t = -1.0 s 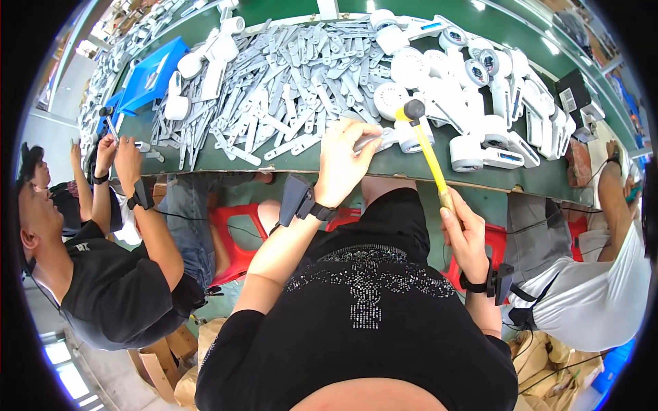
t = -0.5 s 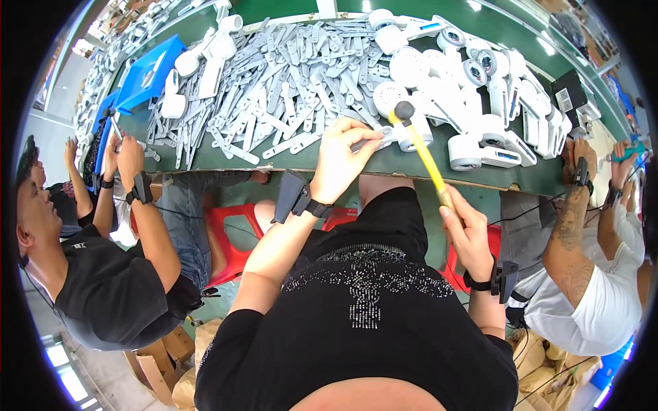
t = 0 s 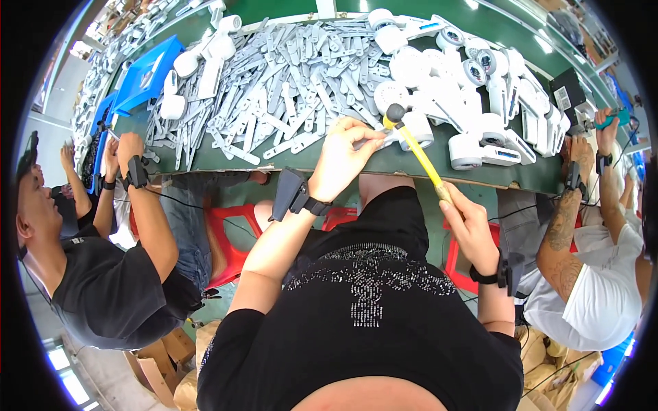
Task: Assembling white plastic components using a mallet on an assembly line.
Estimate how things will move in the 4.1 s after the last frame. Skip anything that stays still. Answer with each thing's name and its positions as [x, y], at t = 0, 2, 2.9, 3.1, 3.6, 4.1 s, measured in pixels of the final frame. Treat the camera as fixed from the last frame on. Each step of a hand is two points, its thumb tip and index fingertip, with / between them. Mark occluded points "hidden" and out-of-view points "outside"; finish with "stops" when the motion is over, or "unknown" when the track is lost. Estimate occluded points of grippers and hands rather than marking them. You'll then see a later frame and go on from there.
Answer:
yellow-handled mallet: [419, 154] [385, 174] [415, 160] [466, 147] [484, 142] [484, 140]
white handheld fan: [397, 136] [393, 133] [394, 136] [378, 146] [279, 11] outside
left hand: [379, 143]/[380, 136] [366, 150]/[349, 141] [368, 148]/[362, 129] [345, 157]/[347, 136] [264, 16]/[255, 23] [314, 3]/outside
right hand: [447, 206]/[447, 181] [420, 216]/[415, 190] [441, 206]/[440, 182] [463, 196]/[464, 173] [476, 181]/[475, 159] [475, 183]/[475, 160]

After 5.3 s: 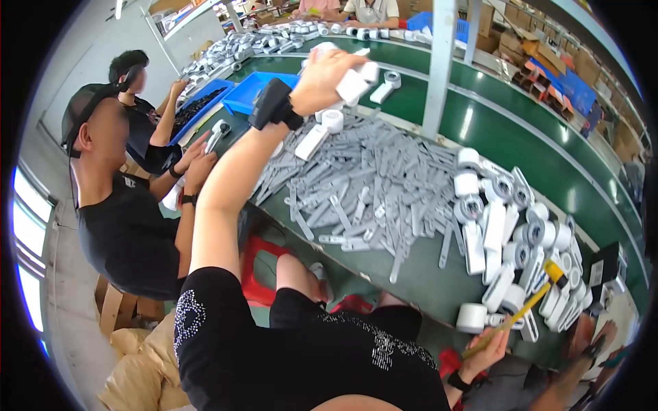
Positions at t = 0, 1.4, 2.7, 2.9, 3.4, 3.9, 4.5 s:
yellow-handled mallet: [522, 310] [501, 294] [539, 297] [512, 259] [435, 178] [367, 126] [364, 129]
pair of white handheld fans: [347, 74] [262, 90] stops
bunch of white handheld fans: [491, 311] [496, 293] [482, 283] [454, 256] [369, 203] [307, 144] [303, 155]
left hand: [352, 85]/[364, 61] [472, 309]/[496, 276] [456, 313]/[475, 283] [443, 293]/[461, 252] [359, 219]/[381, 174] [295, 146]/[335, 126] [289, 134]/[335, 127]
right hand: [502, 331]/[510, 316] [474, 326]/[487, 311] [503, 314]/[507, 317] [470, 293]/[479, 290] [407, 238]/[418, 225] [362, 195]/[370, 170] [362, 194]/[368, 177]

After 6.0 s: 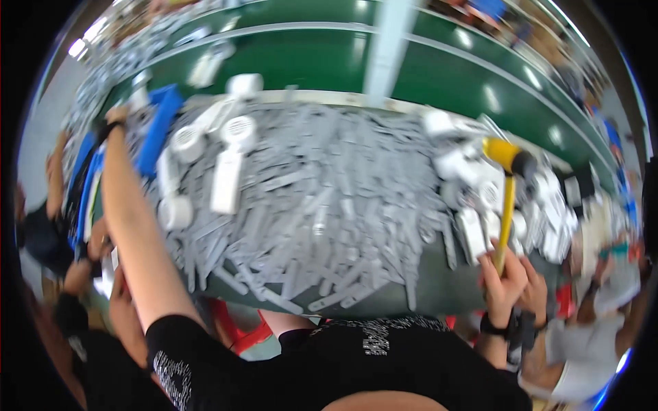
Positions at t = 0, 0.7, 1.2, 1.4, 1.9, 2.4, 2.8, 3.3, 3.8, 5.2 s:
yellow-handled mallet: [507, 211] [540, 258] [525, 250] [516, 247] [497, 242] [460, 258] [483, 297] [485, 308] [466, 307] [480, 316]
white handheld fan: hidden [521, 266] [521, 266] [521, 266] [516, 267] [474, 296] [457, 305] [458, 299] [455, 294] [454, 292]
gray plastic strip: hidden hidden hidden hidden [398, 272] [432, 292] [430, 292] [444, 288] [442, 285] [437, 292]
left hand: [132, 105]/[127, 106] [381, 204]/[385, 162] [465, 289]/[472, 277] [428, 281]/[427, 272] [400, 285]/[399, 267] [437, 300]/[435, 279] [423, 299]/[432, 280] [434, 295]/[446, 280] [436, 289]/[446, 277] [432, 300]/[428, 289]
right hand: [486, 261]/[492, 244] [524, 281]/[523, 277] [506, 279]/[503, 274] [500, 280]/[499, 264] [495, 275]/[493, 266] [456, 295]/[448, 279] [468, 334]/[463, 325] [469, 346]/[465, 339] [468, 345]/[473, 325] [478, 357]/[484, 337]

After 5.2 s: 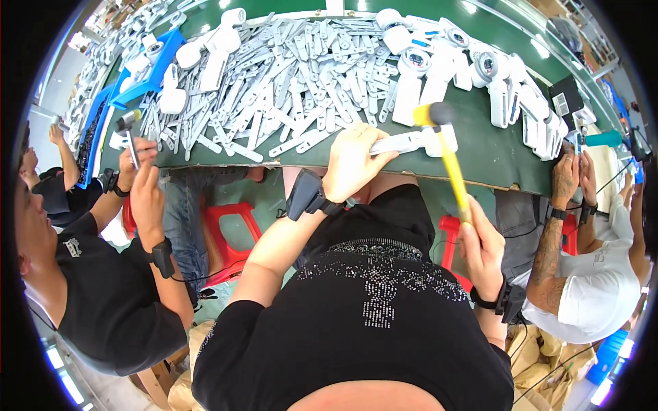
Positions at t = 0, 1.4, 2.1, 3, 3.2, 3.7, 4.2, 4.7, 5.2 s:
yellow-handled mallet: [451, 166] [429, 176] [462, 171] [468, 157] stops
white handheld fan: [415, 142] [414, 141] [421, 144] [430, 136] [430, 136] [430, 136] [430, 136] [430, 136] [436, 129]
gray plastic strip: hidden hidden hidden hidden hidden [361, 130] [388, 130] [381, 124] hidden
left hand: [394, 152]/[385, 138] [390, 155]/[373, 115] [396, 158]/[396, 138] [383, 116]/[360, 115] [376, 119]/[358, 115] [366, 117]/[364, 121] [387, 127]/[396, 120] [385, 123]/[400, 115] [433, 137]/[423, 119]
right hand: [462, 225]/[464, 197] [449, 227]/[450, 203] [465, 221]/[465, 196] [466, 201]/[464, 181] unknown

